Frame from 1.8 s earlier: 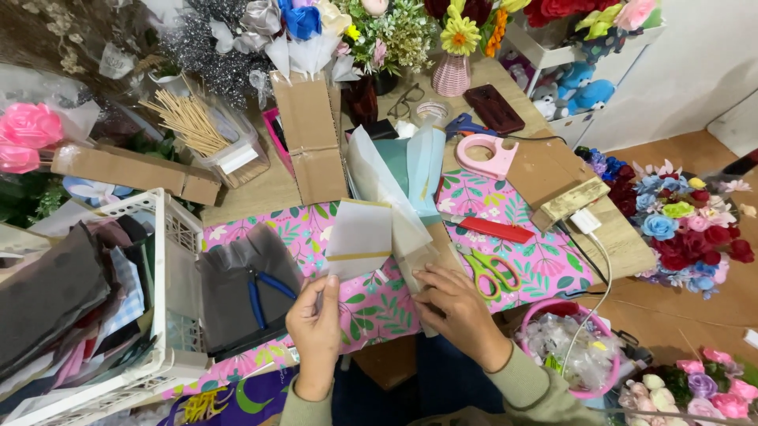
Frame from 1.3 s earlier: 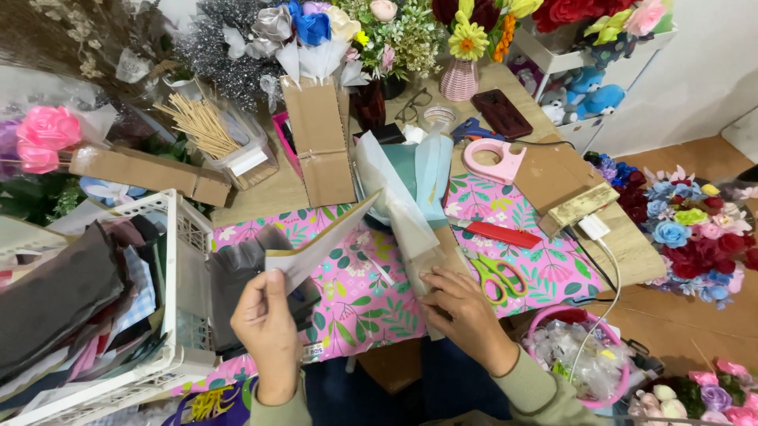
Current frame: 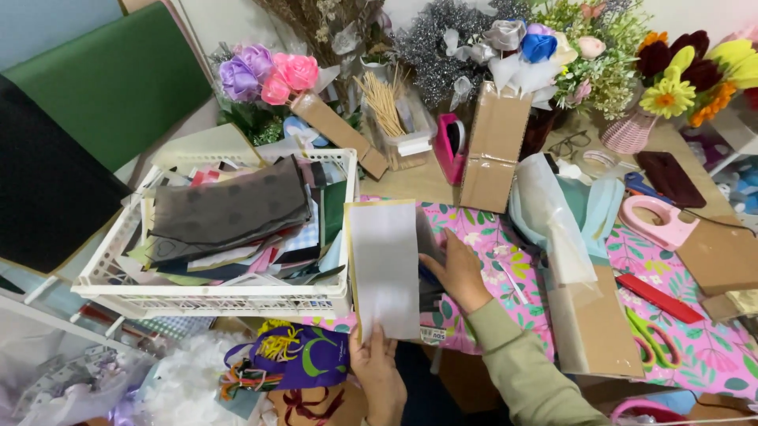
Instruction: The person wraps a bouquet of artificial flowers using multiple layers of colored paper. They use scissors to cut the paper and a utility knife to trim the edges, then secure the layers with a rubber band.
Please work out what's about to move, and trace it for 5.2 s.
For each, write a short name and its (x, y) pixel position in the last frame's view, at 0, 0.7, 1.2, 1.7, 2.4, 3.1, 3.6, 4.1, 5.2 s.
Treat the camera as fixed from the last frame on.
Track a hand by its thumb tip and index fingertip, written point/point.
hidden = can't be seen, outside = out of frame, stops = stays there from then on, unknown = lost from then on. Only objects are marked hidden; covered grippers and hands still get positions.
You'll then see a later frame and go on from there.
white paper sheet with gold border: (385, 270) (380, 287) (378, 287) (381, 289) (403, 265) hidden hidden hidden hidden
blue-handled cutting pliers: (419, 252) (431, 243) (480, 251) (480, 251) (480, 251) (480, 251) (479, 247) (422, 243) (426, 250)
stack of dark gray translucent sheets: (429, 254) (429, 254) (426, 253) (426, 247) (498, 178) (402, 237) (411, 236) (406, 235) (418, 243)
cardboard bouquet base with layered colored paper: (574, 251) (574, 251) (574, 251) (574, 251) (574, 251) (574, 251) (574, 251) (574, 251) (622, 257)
left hand: (375, 324)/(359, 313) (368, 346)/(355, 337) (369, 346)/(356, 337) (375, 349)/(358, 337) (393, 319)/(384, 308) (432, 303)/(402, 275) (439, 299)/(426, 278) (435, 301)/(418, 281) (618, 316)/(592, 277)
right hand: (420, 257)/(444, 228) (435, 246)/(438, 236) (416, 256)/(439, 226) (407, 257)/(425, 217) (511, 200)/(540, 186) (419, 240)/(437, 203) (468, 261)/(474, 235) (416, 262)/(414, 242) (675, 357)/(656, 314)

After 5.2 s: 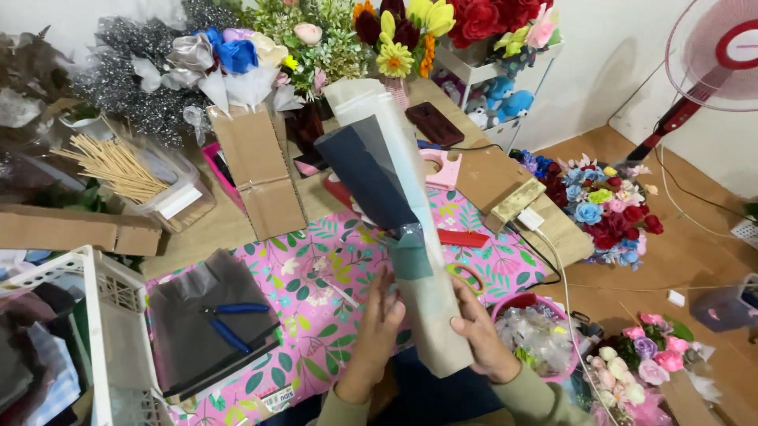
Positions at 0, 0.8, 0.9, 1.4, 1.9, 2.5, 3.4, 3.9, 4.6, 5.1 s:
cardboard bouquet base with layered colored paper: (406, 231) (353, 248) (355, 249) (357, 243) (380, 249) (370, 257) (359, 271) (355, 282) (363, 258) (394, 252)
left hand: (404, 304)/(383, 268) (373, 312)/(352, 279) (376, 313)/(349, 278) (380, 303)/(341, 269) (368, 305)/(363, 285) (360, 302)/(363, 288) (373, 307)/(325, 274) (357, 291)/(328, 268) (363, 267)/(331, 255) (398, 255)/(366, 247)
right hand: (453, 318)/(440, 276) (396, 331)/(388, 306) (396, 328)/(390, 303) (405, 307)/(396, 289) (399, 327)/(382, 310) (387, 289)/(372, 284) (385, 285)/(383, 288) (389, 313)/(386, 316) (418, 357)/(415, 354) (442, 307)/(439, 307)

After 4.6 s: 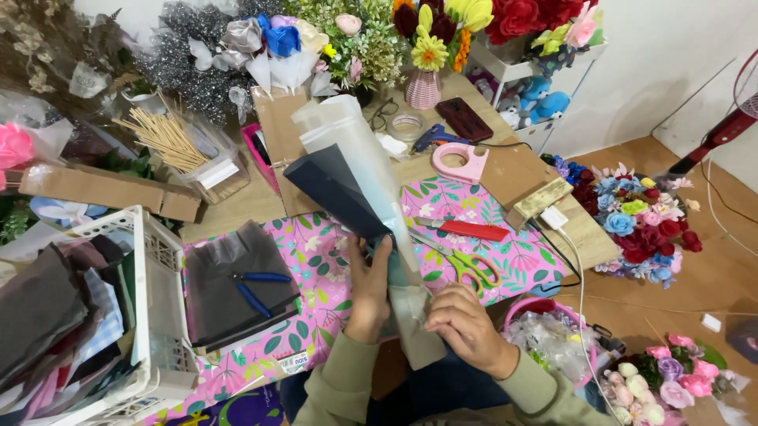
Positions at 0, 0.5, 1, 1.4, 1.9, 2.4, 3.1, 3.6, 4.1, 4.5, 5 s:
cardboard bouquet base with layered colored paper: (385, 237) (416, 235) (413, 234) (417, 230) (416, 231) (418, 232) (408, 232) (407, 231) (405, 230) (385, 241) (385, 236)
left hand: (385, 239)/(355, 229) (419, 232)/(388, 225) (413, 264)/(395, 230) (423, 264)/(420, 249) (416, 262)/(419, 253) (416, 265)/(419, 255) (414, 272)/(402, 269) (408, 269)/(400, 269) (399, 263)/(395, 257) (407, 330)/(372, 288) (382, 323)/(365, 292)
right hand: (429, 326)/(428, 325) (457, 284)/(454, 284) (437, 239)/(429, 233) (433, 253)/(433, 228) (427, 255)/(425, 252) (441, 266)/(437, 264) (413, 249)/(411, 221) (411, 244)/(409, 214) (421, 315)/(420, 267) (408, 325)/(404, 284) (403, 318)/(395, 286)

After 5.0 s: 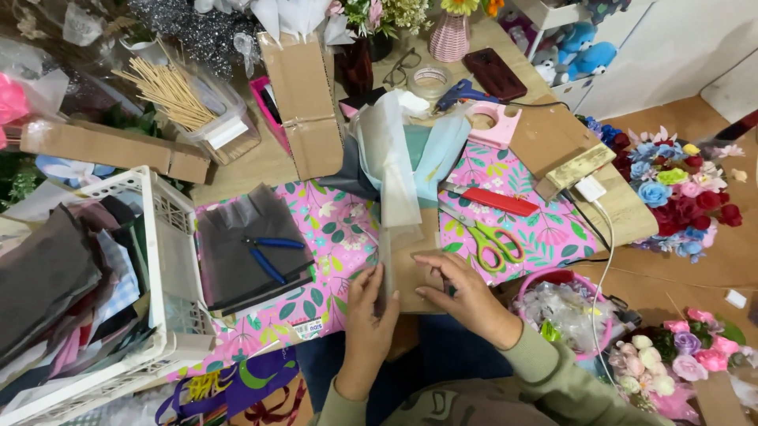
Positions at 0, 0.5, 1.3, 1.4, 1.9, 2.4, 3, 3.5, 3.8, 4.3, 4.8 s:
cardboard bouquet base with layered colored paper: (403, 204) (406, 196) (414, 187) (415, 187) (421, 188) (420, 186) (419, 190) stops
red utility knife: (496, 201) (496, 201) (476, 195) (480, 199) (492, 240) (454, 246) (442, 252) (440, 257) (442, 260) (447, 267) (451, 271)
left hand: (397, 294)/(380, 261) (404, 302)/(391, 278) (423, 296)/(417, 284) (432, 300)/(427, 285) (442, 284)/(429, 227) stops
right hand: (419, 291)/(413, 257) (472, 247)/(472, 239) (483, 213)/(488, 186) (496, 217)/(495, 191) (518, 254)/(504, 218) (484, 281)/(469, 245) (474, 287)/(460, 250) (469, 292)/(457, 257) (466, 299)/(459, 259) (469, 303)/(462, 264) (466, 303)/(464, 268)

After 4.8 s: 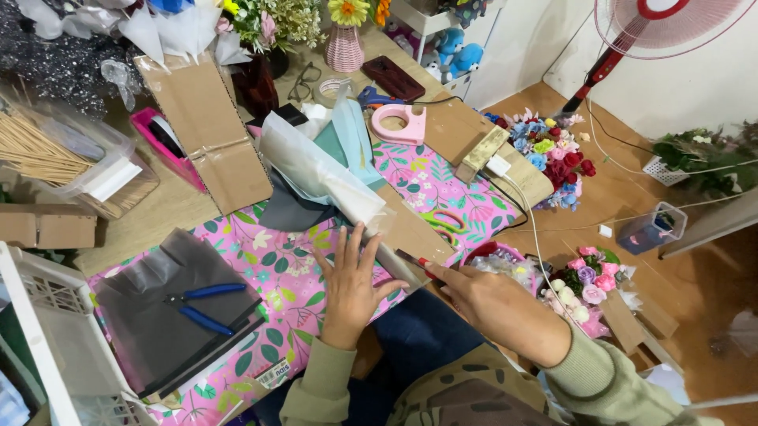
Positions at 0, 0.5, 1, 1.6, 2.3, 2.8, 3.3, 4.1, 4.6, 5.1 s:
red utility knife: (425, 265) (431, 270) (436, 275) (445, 282) (484, 225) (428, 202) (430, 184) (447, 195) stops
left hand: (407, 283)/(381, 237) (407, 283)/(381, 237) (408, 283)/(381, 236) (408, 283)/(381, 238) (429, 297)/(386, 241) (409, 283)/(396, 278) (389, 285)/(387, 292) (388, 299)/(389, 301) (392, 294)/(390, 280) (390, 295)/(386, 285)
right hand: (437, 294)/(425, 261) (442, 300)/(431, 269) (450, 303)/(437, 273) (460, 310)/(444, 278) (487, 248)/(479, 213) (435, 221)/(426, 196) (425, 225)/(415, 203) (385, 267)/(379, 213) (378, 264)/(374, 196) (376, 262)/(373, 193)

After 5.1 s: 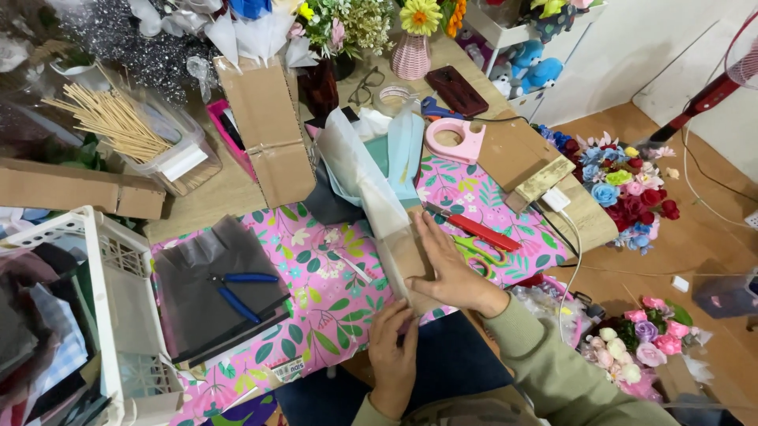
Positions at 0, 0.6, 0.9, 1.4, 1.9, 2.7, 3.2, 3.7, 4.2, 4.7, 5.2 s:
cardboard bouquet base with layered colored paper: (391, 209) (388, 208) (389, 207) (388, 206) (388, 205) (414, 203) (423, 194) (406, 209) stops
left hand: (413, 319)/(411, 309) (416, 312)/(397, 289) (416, 302)/(407, 302) (417, 301)/(408, 302) (414, 305)/(405, 302) (381, 295)/(376, 285) (350, 306)/(351, 297) (356, 314)/(356, 299) (378, 295)/(358, 268) (373, 272)/(381, 272) (378, 282)/(386, 276)
right hand: (406, 284)/(415, 213) (403, 280)/(409, 207) (401, 277)/(409, 205) (400, 271)/(410, 205) (390, 264)/(411, 203) (443, 247)/(469, 193) (466, 244)/(462, 203) (448, 259)/(448, 215) (382, 260)/(364, 243) (390, 246)/(371, 239) (387, 244)/(366, 237)

